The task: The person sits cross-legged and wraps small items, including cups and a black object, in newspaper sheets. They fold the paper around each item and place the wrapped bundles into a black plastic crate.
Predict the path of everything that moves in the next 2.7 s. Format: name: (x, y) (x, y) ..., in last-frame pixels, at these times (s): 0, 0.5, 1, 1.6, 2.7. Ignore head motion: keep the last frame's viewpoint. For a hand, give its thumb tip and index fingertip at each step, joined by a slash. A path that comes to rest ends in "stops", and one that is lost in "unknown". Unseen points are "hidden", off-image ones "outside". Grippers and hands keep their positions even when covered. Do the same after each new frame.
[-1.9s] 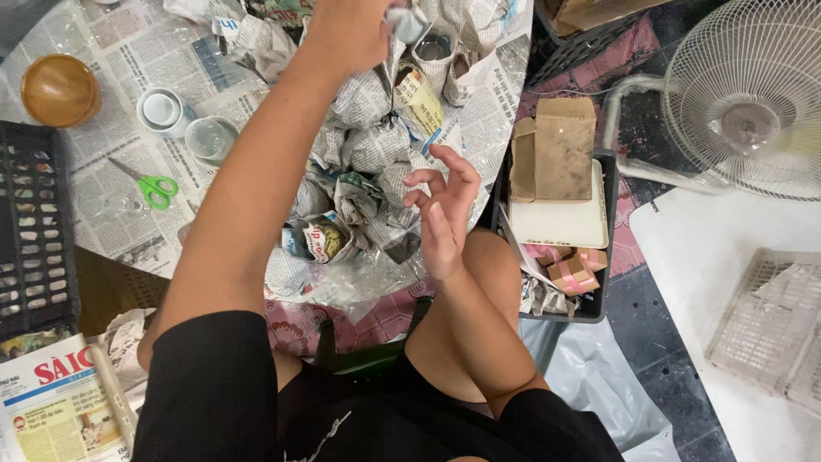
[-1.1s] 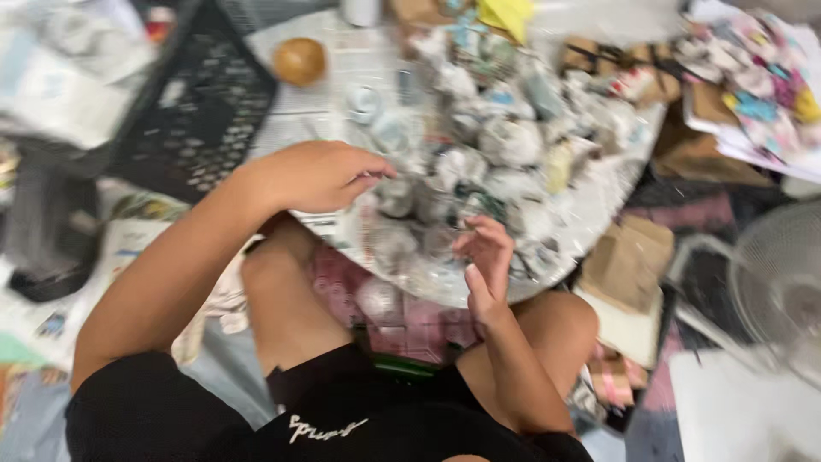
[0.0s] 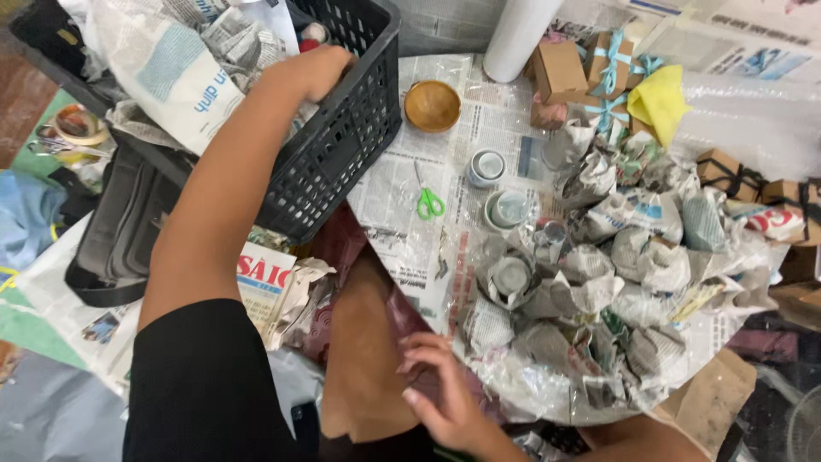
small folded newspaper piece: hidden hidden hidden (472, 380) (486, 395)
left hand: (344, 80)/(355, 75) (352, 76)/(357, 67) (270, 11)/(264, 13) (444, 379)/(456, 346) (444, 397)/(462, 389)
right hand: (408, 393)/(410, 353) (410, 373)/(409, 348) (430, 399)/(432, 373) (484, 403)/(506, 354) (476, 409)/(506, 362)

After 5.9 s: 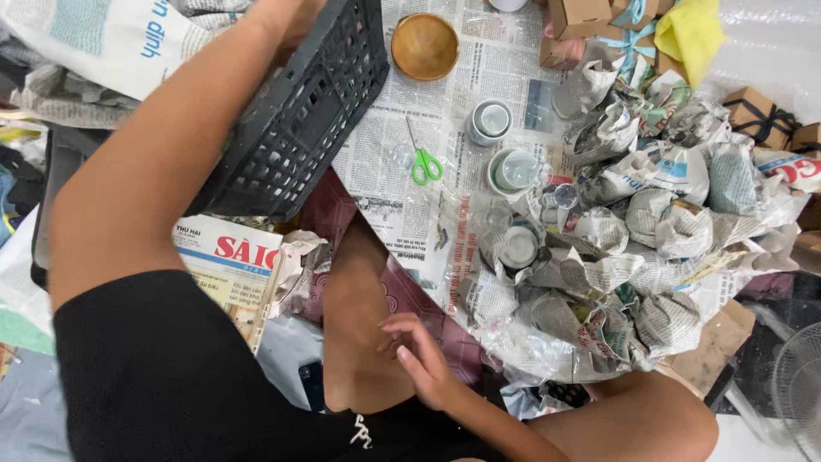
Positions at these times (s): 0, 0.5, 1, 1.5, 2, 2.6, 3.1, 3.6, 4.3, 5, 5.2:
Saigon newspaper sheet: hidden hidden hidden (442, 400) (505, 347) (495, 335) (456, 312) (500, 359) (510, 356) (472, 370) (437, 390)
left hand: (320, 27)/(324, 29) (360, 29)/(362, 28) outside (459, 395)/(456, 396) (483, 364)/(475, 361) (463, 317)/(471, 301) (427, 274)/(430, 264) (485, 354)/(482, 352) (482, 406)/(499, 339) (426, 322)/(425, 318) (405, 347)/(405, 338)
right hand: (400, 350)/(386, 331) (402, 341)/(389, 323) (421, 396)/(410, 373) (475, 427)/(513, 378) (533, 348)/(524, 355) (547, 342)/(564, 340) (512, 380)/(501, 357) (474, 384)/(494, 343) (524, 360)/(519, 342) (550, 368)/(621, 365) (487, 384)/(493, 383)

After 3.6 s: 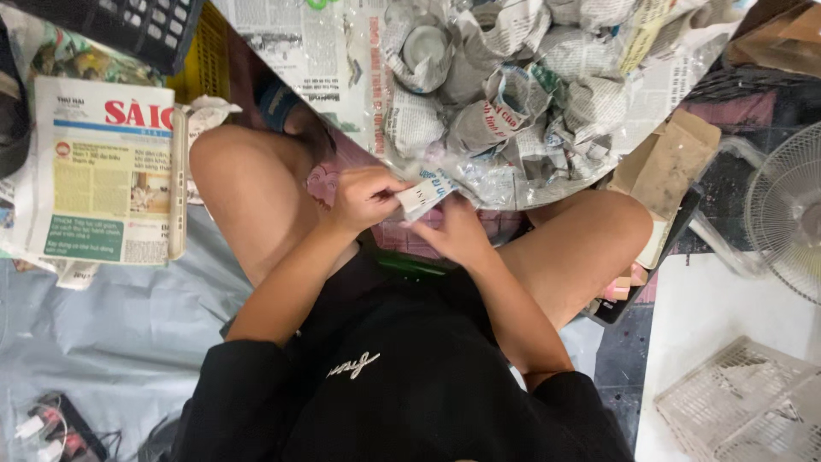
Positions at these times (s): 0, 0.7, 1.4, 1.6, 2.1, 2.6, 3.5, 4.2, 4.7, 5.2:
Saigon newspaper sheet: (426, 194) (435, 188) (386, 203) (350, 223) (337, 210) (341, 156) (327, 178) (321, 195) (324, 166) (283, 190)
left hand: (407, 189)/(402, 186) (405, 237)/(413, 165) (325, 152)/(331, 156) (304, 179)/(311, 177) (242, 225)/(240, 168) (181, 262)/(213, 151) (311, 280)/(255, 231) (281, 254)/(254, 250) (260, 283)/(277, 278) (287, 237)/(276, 232)
right hand: (405, 225)/(422, 183) (458, 197)/(450, 179) (472, 185)/(538, 155) (402, 208)/(399, 197) (441, 157)/(441, 154) (444, 128)/(450, 120) (377, 173)/(404, 175) (406, 121)/(403, 109) (408, 107)/(397, 98) (367, 179)/(369, 168)

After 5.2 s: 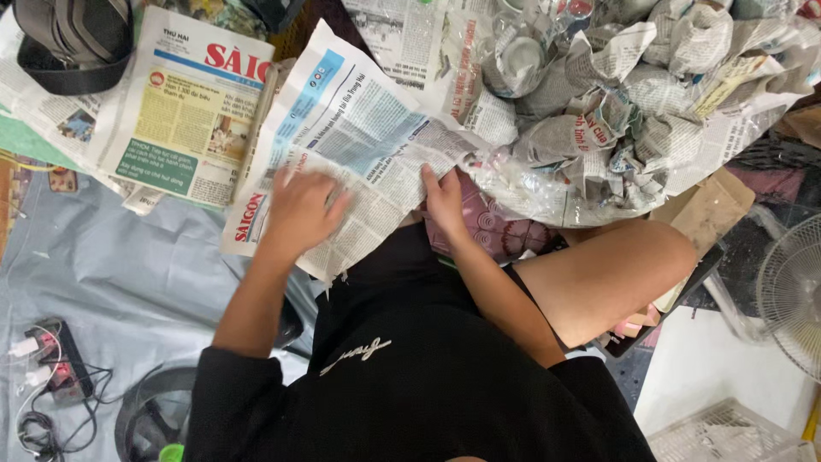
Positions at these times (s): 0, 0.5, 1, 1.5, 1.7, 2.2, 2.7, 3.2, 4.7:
Saigon newspaper sheet: (353, 154) (336, 125) (341, 144) (344, 114) (341, 109) (341, 111) (336, 153) (319, 139) (362, 136)
round wooden bowl: hidden hidden outside outside outside outside outside (331, 158) (345, 143)
left hand: (348, 198)/(334, 192) (406, 193)/(407, 148) (424, 188)/(440, 159) (428, 174)/(443, 143) (427, 176)/(442, 151) (422, 173)/(433, 150) (421, 208)/(421, 203) (402, 251)/(408, 240) (340, 174)/(342, 155)
right hand: (427, 166)/(428, 157) (380, 269)/(376, 256) (425, 22)/(419, 13) outside outside outside outside (370, 157)/(351, 137) (400, 71)/(434, 37)

